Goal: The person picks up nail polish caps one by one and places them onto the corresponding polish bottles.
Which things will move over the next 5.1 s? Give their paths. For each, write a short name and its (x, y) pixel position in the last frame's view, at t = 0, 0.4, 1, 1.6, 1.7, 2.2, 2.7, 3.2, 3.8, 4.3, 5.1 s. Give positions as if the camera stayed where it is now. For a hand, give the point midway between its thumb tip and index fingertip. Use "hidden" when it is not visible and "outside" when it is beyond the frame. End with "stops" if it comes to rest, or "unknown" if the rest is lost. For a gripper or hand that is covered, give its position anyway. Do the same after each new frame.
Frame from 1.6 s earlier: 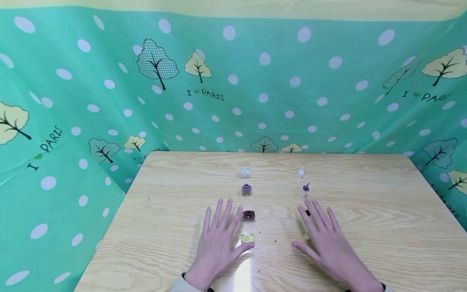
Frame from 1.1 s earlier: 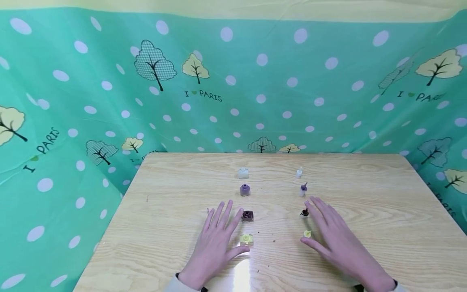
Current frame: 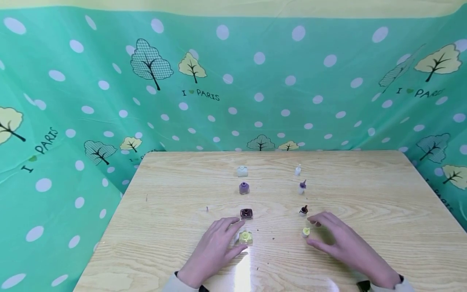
white cap with yellow brush: (306, 233) (306, 233) (306, 232) (306, 231) (306, 230) (306, 229) (305, 228) (304, 228) (301, 226) (289, 227) (278, 226)
right hand: (306, 233) (305, 236) (303, 238) (301, 237) (300, 236) (302, 234) (301, 233) (301, 232) (297, 231) (287, 231) (275, 231)

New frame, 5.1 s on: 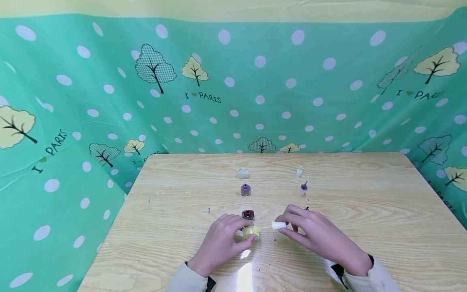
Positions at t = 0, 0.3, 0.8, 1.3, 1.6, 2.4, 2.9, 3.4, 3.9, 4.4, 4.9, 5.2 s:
white cap with yellow brush: (279, 225) (277, 227) (275, 228) (274, 228) (274, 228) (269, 233) stops
right hand: (277, 231) (275, 231) (273, 233) (271, 233) (272, 234) (266, 238) (263, 238) (265, 240) stops

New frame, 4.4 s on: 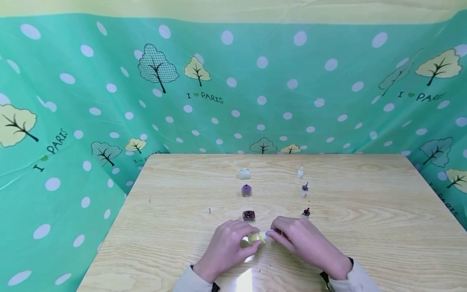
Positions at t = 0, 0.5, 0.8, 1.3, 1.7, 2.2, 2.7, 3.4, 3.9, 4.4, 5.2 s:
white cap with yellow brush: (266, 235) (267, 233) (267, 234) (267, 235) (268, 235) (268, 236) (267, 237) (266, 235) (265, 235) (263, 235) (253, 238)
left hand: (257, 241) (257, 238) (257, 239) (257, 240) (258, 239) (258, 241) (259, 243) (256, 241) (256, 241) (254, 240) (245, 244)

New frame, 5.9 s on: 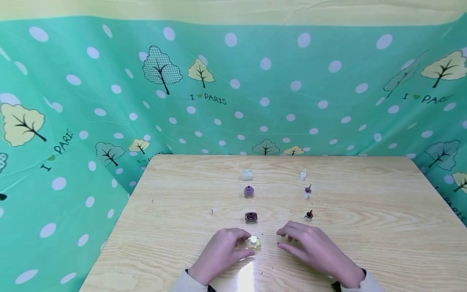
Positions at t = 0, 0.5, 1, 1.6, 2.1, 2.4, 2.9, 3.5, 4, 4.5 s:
white cap with dark red brush: (309, 216) (309, 216) (309, 216) (309, 216) (309, 216) (309, 215) (308, 214) (304, 209) (300, 209) (293, 212)
left hand: (249, 248) (240, 239) (239, 228) (241, 221) (243, 219) (246, 220) stops
right hand: (276, 243) (287, 241) (304, 235) (312, 221) (305, 220) (305, 219) (304, 221) (300, 212) (295, 213) (288, 215)

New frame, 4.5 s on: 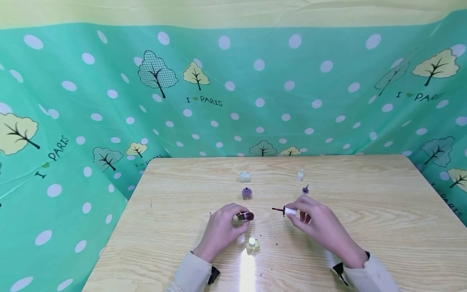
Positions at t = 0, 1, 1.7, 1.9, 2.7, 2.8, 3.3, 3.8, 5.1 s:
dark red nail polish bottle: (245, 217) (251, 218) (254, 220) stops
white cap with dark red brush: (290, 212) (277, 219) (271, 220) (270, 221) (269, 219) (268, 220) stops
left hand: (247, 219) (252, 222) (256, 224) stops
right hand: (285, 215) (273, 223) (267, 224) (266, 225) stops

